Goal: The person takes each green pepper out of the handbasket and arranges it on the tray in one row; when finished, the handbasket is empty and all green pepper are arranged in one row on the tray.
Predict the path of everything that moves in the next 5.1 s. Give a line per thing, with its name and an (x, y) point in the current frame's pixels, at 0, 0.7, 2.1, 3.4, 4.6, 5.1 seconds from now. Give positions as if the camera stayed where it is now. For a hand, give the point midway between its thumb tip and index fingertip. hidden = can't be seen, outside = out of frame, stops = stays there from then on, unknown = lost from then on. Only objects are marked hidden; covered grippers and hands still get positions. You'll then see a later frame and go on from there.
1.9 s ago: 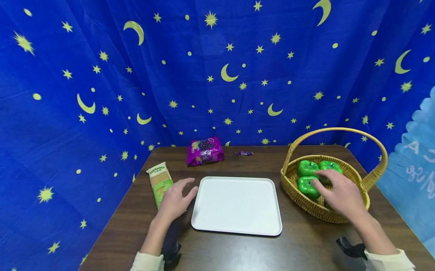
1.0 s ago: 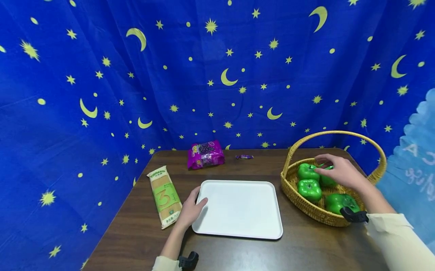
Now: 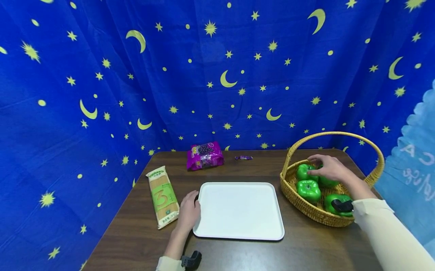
green bell pepper: (307, 173) (305, 172) (307, 167) (268, 172) (221, 181) (209, 183)
right hand: (306, 167) (301, 171) (306, 163) (266, 169) (217, 179) (206, 180)

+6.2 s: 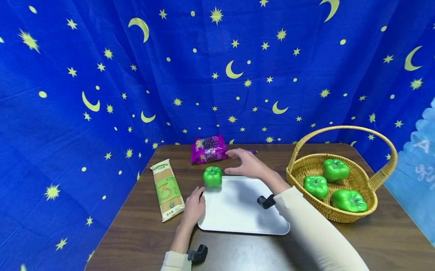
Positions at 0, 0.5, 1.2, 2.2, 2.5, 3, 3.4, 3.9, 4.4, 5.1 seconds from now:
green bell pepper: (336, 170) (336, 170) (336, 170) (336, 170) (334, 169) (334, 169) (333, 169) (331, 165) (328, 158) (307, 162)
right hand: (224, 163) (252, 158) (305, 156) (329, 161) (328, 165) (329, 165) (328, 164) (326, 160) (323, 154) (301, 158)

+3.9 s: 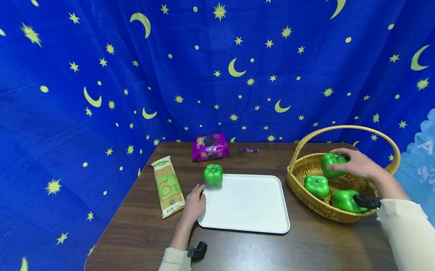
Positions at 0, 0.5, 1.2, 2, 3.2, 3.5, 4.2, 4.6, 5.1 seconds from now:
green bell pepper: (334, 165) (330, 158) (309, 161) (272, 165) (238, 174) (235, 175) (230, 174) stops
right hand: (328, 160) (325, 154) (303, 157) (267, 162) (232, 170) stops

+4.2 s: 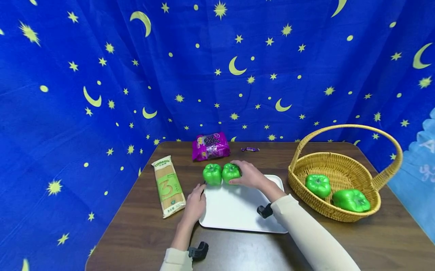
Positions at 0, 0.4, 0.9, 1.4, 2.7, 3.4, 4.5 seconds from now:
right hand: (228, 172) (230, 172) (231, 172) (243, 164) (303, 174) (312, 181) (312, 174)

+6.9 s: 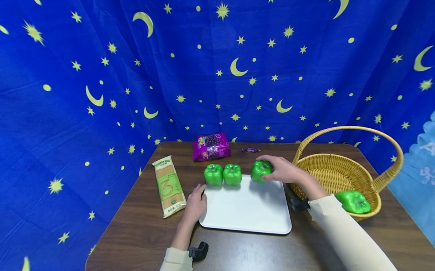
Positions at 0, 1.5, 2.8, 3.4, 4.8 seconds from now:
green bell pepper: (262, 172) (252, 174) stops
right hand: (257, 169) (251, 171) (306, 172) (330, 178) (343, 181)

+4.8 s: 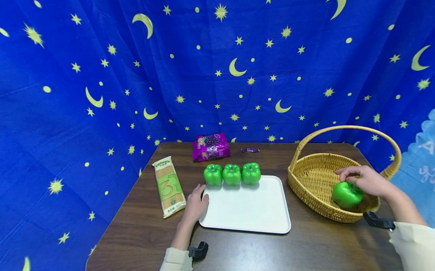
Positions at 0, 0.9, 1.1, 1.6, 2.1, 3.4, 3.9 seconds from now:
green bell pepper: (347, 194) (345, 196) (342, 191) (342, 191) (341, 191) (338, 188) (330, 182)
right hand: (342, 180) (341, 181) (340, 179) (338, 182) (337, 184) (333, 181) (327, 176)

